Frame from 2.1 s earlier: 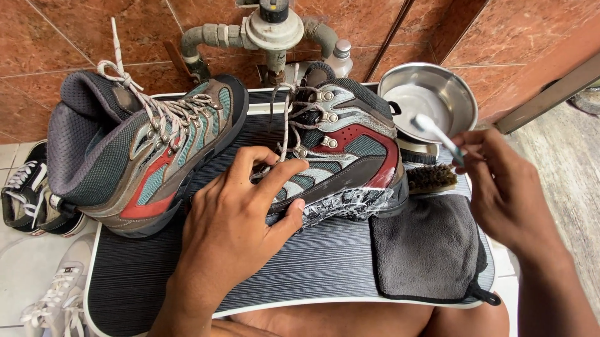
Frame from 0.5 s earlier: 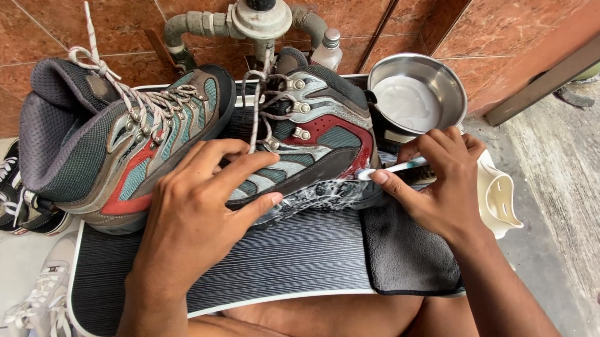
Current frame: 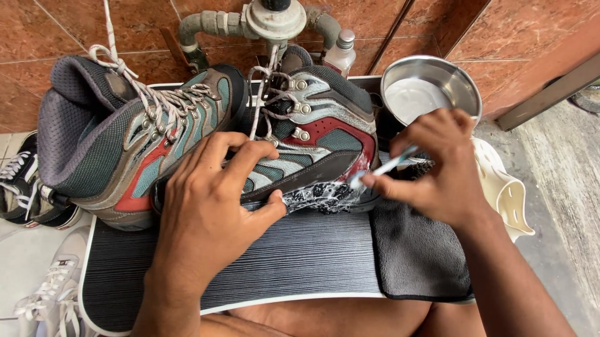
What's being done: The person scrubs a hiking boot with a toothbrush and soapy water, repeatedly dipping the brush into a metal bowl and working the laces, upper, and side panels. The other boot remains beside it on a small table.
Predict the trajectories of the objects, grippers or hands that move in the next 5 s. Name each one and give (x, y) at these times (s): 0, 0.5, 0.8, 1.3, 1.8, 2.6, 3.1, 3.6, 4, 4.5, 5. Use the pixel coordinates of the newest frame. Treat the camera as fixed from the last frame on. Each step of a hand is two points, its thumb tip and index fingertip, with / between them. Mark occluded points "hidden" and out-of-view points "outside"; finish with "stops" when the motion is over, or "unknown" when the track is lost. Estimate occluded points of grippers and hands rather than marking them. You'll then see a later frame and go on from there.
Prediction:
white and teal toothbrush: (405, 155) (401, 155) (405, 147) (401, 150) (416, 143) (411, 150) (405, 152) (416, 129) (383, 124) (408, 125) (424, 142)
right hand: (367, 184)/(394, 162) (360, 181)/(390, 161) (366, 171)/(398, 152) (360, 184)/(390, 161) (371, 166)/(407, 149) (371, 174)/(399, 154) (363, 176)/(393, 159) (366, 145)/(404, 132) (321, 144)/(368, 129) (348, 132)/(395, 127) (366, 138)/(406, 143)

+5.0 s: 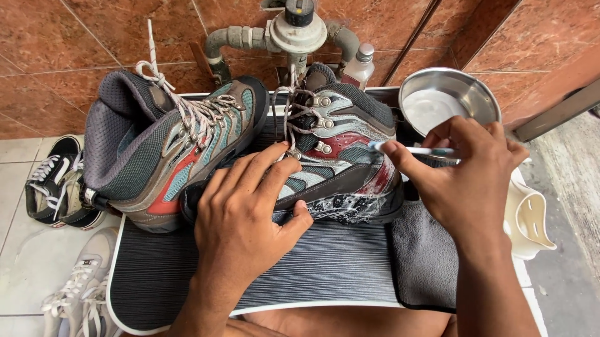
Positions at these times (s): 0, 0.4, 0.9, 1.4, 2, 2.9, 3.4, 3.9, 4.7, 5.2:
white and teal toothbrush: (443, 153) (444, 162) (445, 158) (409, 159) (395, 150) (412, 134) (444, 148) (447, 172) (457, 182) (436, 204)
right hand: (386, 147)/(425, 153) (384, 162)/(423, 163) (373, 157)/(413, 164) (341, 164)/(384, 162) (328, 173)/(376, 155) (336, 144)/(391, 135) (384, 157)/(425, 147) (397, 192)/(429, 176) (408, 185)/(439, 185) (390, 229)/(422, 213)

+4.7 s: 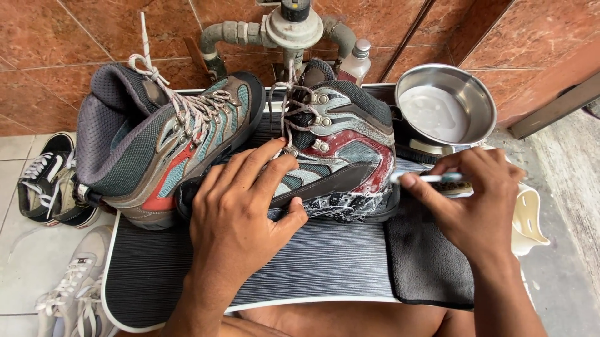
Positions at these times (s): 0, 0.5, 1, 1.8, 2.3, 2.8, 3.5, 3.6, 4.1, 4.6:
white and teal toothbrush: (452, 177) (432, 198) (422, 208) (422, 196) (433, 193) (409, 194) (406, 208) (421, 206) (443, 204) (435, 204)
right hand: (403, 180)/(434, 180) (385, 224)/(418, 208) (376, 233)/(409, 216) (368, 216)/(403, 204) (375, 195)/(417, 193) (352, 206)/(393, 198) (353, 231)/(392, 215) (371, 226)/(407, 210) (396, 223)/(430, 213) (391, 222)/(424, 214)

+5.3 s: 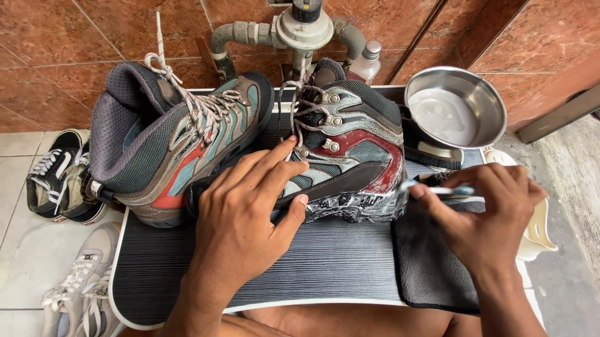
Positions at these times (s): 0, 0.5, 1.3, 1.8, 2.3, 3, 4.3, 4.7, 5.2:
white and teal toothbrush: (463, 191) (435, 201) (489, 160) (473, 128) (482, 151) (432, 179) (419, 202) (447, 189) (427, 189)
left hand: (300, 194)/(306, 168) (301, 193)/(305, 168) (300, 195)/(306, 169) (301, 196)/(304, 170) (301, 199)/(305, 172) (274, 194)/(306, 169) (275, 189)/(306, 164) stops
right hand: (413, 188)/(445, 191) (380, 213)/(416, 202) (454, 151)/(483, 151) (503, 139)/(469, 117) (477, 175)/(476, 148) (414, 197)/(426, 177) (383, 221)/(414, 204) (399, 196)/(441, 189) (378, 193)/(425, 187)

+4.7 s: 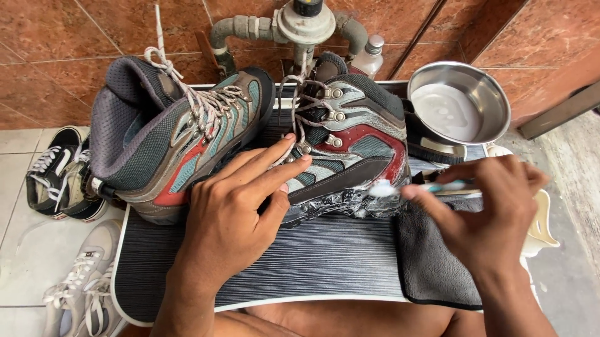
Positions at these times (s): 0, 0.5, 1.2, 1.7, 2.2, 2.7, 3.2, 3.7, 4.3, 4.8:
white and teal toothbrush: (450, 185) (431, 185) (367, 205) (434, 186) (413, 187) (448, 168) (427, 178) (432, 164) (439, 185) (406, 185)
left hand: (277, 187)/(309, 159) (277, 185)/(309, 159) (278, 186)/(310, 158) (278, 185)/(310, 159) (279, 185)/(309, 159) (277, 188)/(309, 159) (277, 187)/(309, 160) (279, 189)/(302, 168) (279, 191)/(303, 172) (265, 189)/(306, 168)
right hand: (401, 192)/(444, 186) (381, 190)/(428, 183) (326, 215)/(364, 207) (384, 188)/(426, 184) (365, 197)/(405, 188) (406, 167)/(450, 164) (381, 180)/(422, 175) (382, 164)/(426, 162) (395, 190)/(431, 185) (358, 194)/(402, 179)

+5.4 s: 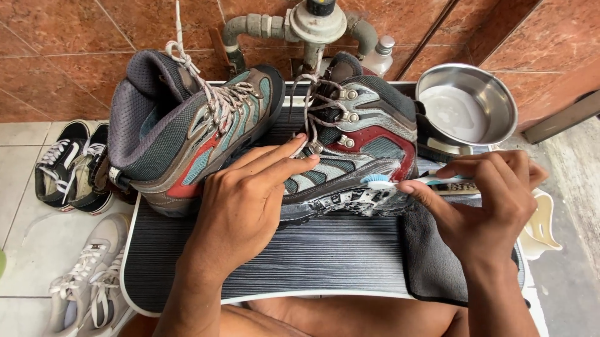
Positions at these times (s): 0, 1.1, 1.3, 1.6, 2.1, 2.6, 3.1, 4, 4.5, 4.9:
white and teal toothbrush: (448, 179) (406, 187) (434, 173) (429, 173) (427, 164) (467, 165) (457, 172) (463, 146) (491, 158) (502, 129)
right hand: (400, 184)/(445, 177) (357, 194)/(397, 184) (390, 172)/(434, 172) (383, 177)/(420, 170) (384, 167)/(423, 163) (430, 154)/(465, 160) (417, 165)/(444, 170) (432, 134)/(461, 142) (453, 145)/(490, 155) (483, 126)/(501, 126)

